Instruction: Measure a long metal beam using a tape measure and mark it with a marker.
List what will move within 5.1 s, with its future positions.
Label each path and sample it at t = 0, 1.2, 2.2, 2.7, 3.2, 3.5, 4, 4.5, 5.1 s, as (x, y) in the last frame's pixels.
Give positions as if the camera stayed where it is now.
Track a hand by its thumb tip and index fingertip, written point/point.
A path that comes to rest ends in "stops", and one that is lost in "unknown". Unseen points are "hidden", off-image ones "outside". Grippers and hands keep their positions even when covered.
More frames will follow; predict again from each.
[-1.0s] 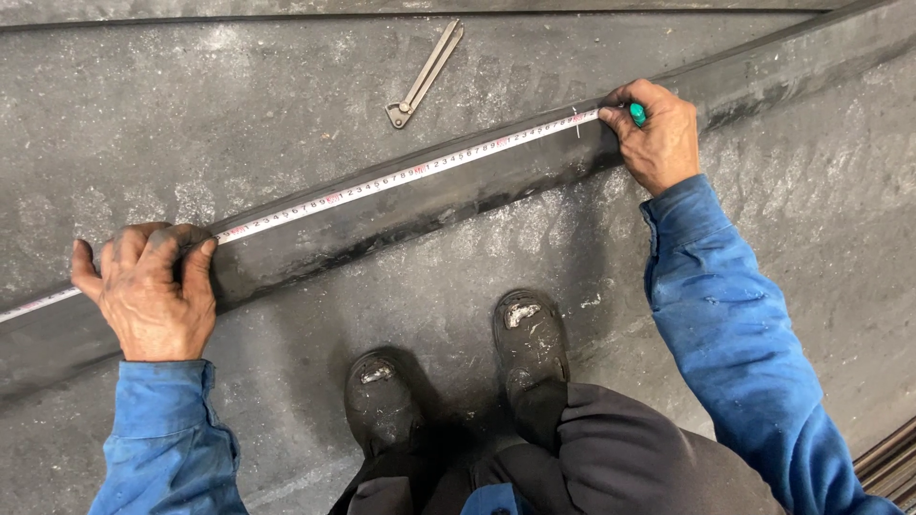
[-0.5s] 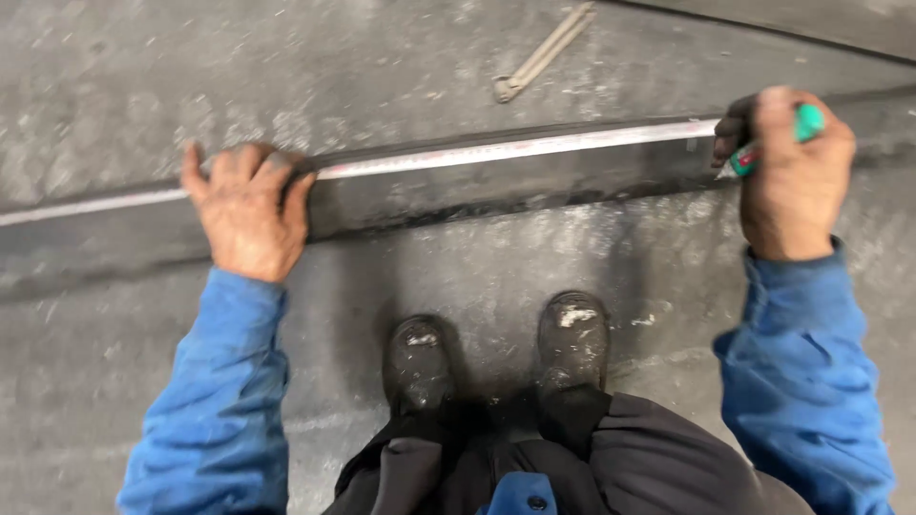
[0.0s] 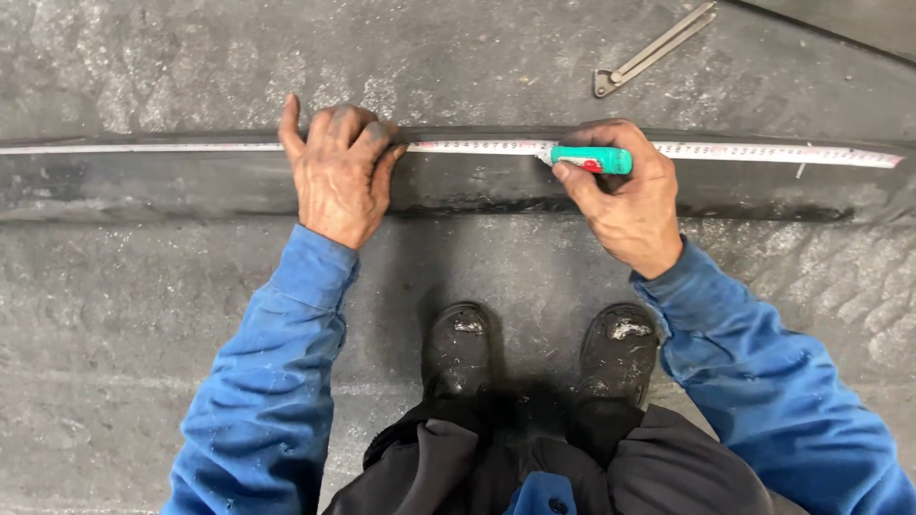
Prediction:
white measuring tape strip: (437, 147) (430, 151) (284, 72) (273, 63) (358, 70) (373, 80) (358, 89) (297, 100) (288, 107)
green marker pen: (587, 159) (578, 163) hidden hidden (665, 67) (689, 79) (659, 79) (304, 107) (308, 113)
left hand: (398, 143)/(394, 132) (408, 145)/(404, 136) (422, 83)/(419, 60) (429, 80)/(425, 43) (230, 86)/(210, 58) (187, 83)/(175, 73) (184, 90)/(172, 77) (204, 99)/(185, 86) (213, 106)/(193, 96)

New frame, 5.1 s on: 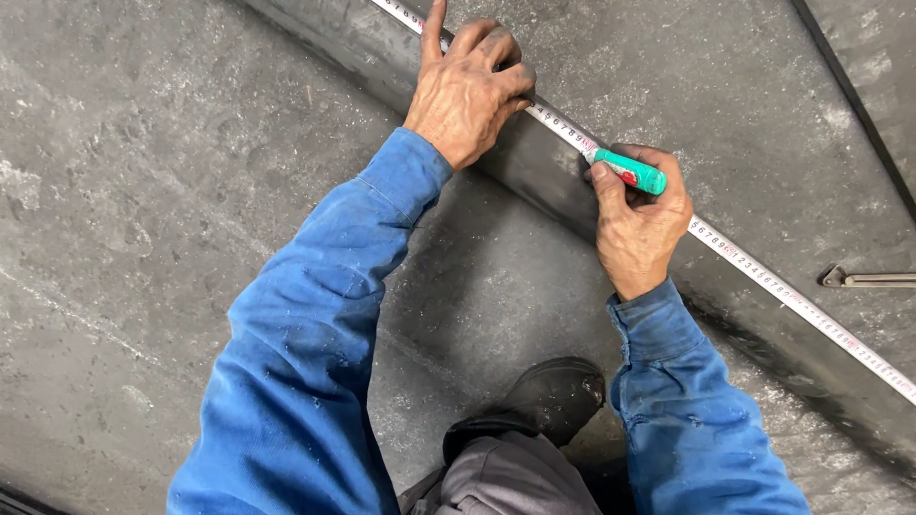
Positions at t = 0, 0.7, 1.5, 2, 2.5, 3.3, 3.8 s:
white measuring tape strip: (584, 145) (597, 147) (539, 209) (487, 135) (496, 143) (515, 145) (509, 155)
green marker pen: (627, 170) (680, 162) outside outside outside outside outside
left hand: (518, 100)/(519, 85) (509, 90)/(515, 67) (518, 171)/(532, 164) (527, 221)/(539, 194) (532, 229)/(529, 223) (544, 242)/(545, 230) (539, 241)/(538, 234)
right hand: (600, 168)/(622, 153) (648, 161)/(676, 142) outside (383, 12)/outside (398, 5)/outside (390, 17)/(384, 2) (384, 29)/(373, 11)

